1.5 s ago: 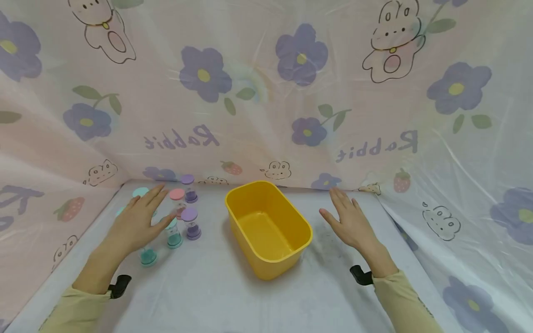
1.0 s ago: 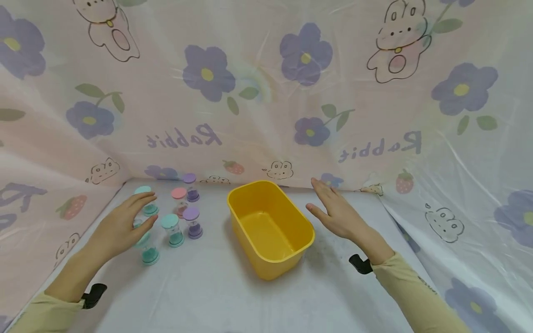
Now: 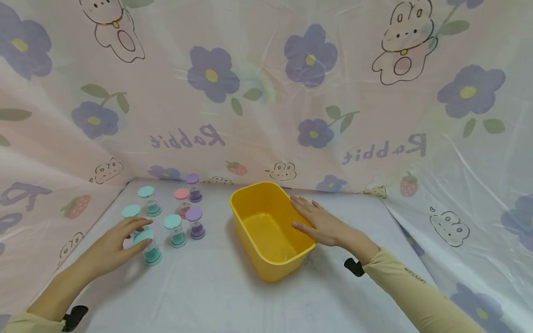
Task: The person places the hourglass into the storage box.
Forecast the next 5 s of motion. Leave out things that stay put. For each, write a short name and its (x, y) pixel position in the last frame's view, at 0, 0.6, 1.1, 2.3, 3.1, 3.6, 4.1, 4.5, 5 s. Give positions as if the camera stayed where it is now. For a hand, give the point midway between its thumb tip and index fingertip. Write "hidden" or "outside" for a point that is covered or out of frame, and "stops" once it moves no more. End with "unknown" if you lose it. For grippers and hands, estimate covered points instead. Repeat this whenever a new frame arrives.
teal hourglass: (149, 248) (148, 248) (149, 249) (145, 218) (185, 195) (214, 188) (243, 187) (258, 191) (266, 202)
left hand: (152, 233) (152, 241) (152, 242) (147, 209) (187, 185) (220, 177) (250, 177) (266, 183) (274, 196)

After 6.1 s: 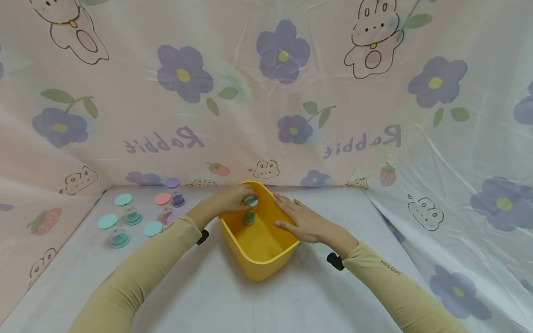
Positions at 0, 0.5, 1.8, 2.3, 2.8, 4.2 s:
left hand: (256, 203) (255, 204) (212, 186) (165, 197) (151, 219) (155, 232)

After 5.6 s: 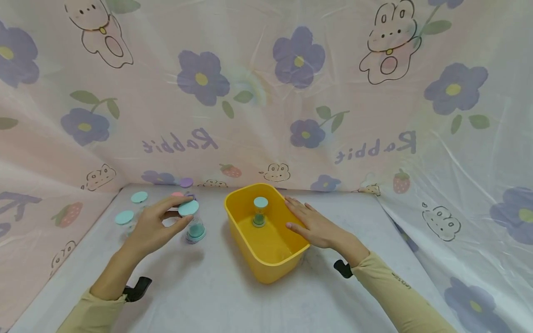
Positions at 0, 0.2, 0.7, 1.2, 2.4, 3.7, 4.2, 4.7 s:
teal hourglass: (192, 220) (199, 214) (222, 201) (244, 197) (269, 217) (271, 222) stops
left hand: (192, 211) (199, 205) (223, 193) (248, 191) (274, 212) (278, 217) (277, 216) (272, 205)

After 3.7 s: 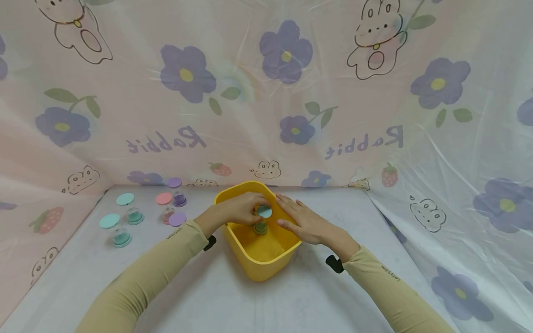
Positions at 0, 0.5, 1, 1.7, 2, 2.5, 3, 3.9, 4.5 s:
purple hourglass: (179, 223) (179, 223) (179, 223) (179, 223) (179, 223) (179, 223) (173, 232) (172, 231) (180, 221)
left hand: (269, 215) (268, 214) (262, 203) (213, 194) (191, 202) (180, 217) (180, 221) (181, 221) (185, 211)

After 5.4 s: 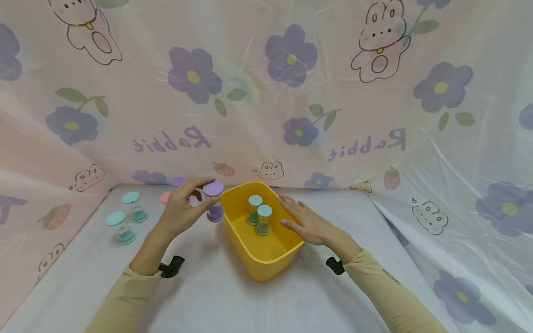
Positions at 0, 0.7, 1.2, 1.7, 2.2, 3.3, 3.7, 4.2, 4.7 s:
purple hourglass: (214, 202) (246, 204) (262, 211) (271, 218) (275, 224) (273, 232) stops
left hand: (217, 192) (249, 197) (267, 206) (277, 213) (281, 220) (279, 227) (280, 223) (264, 202) (228, 190)

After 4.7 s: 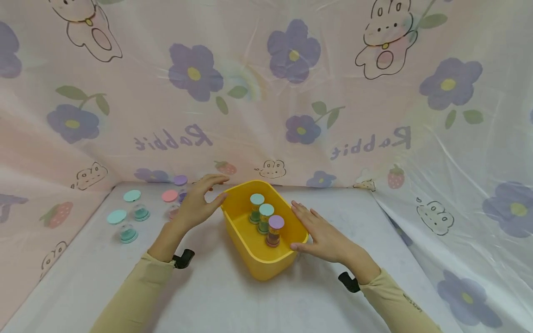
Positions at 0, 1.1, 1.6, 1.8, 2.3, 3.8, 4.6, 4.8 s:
pink hourglass: (172, 204) (172, 204) (173, 206) (173, 206) (175, 208) (196, 203) (236, 205) (248, 212)
left hand: (229, 189) (172, 194) (171, 196) (172, 196) (174, 198) (199, 191) (240, 195) (253, 202)

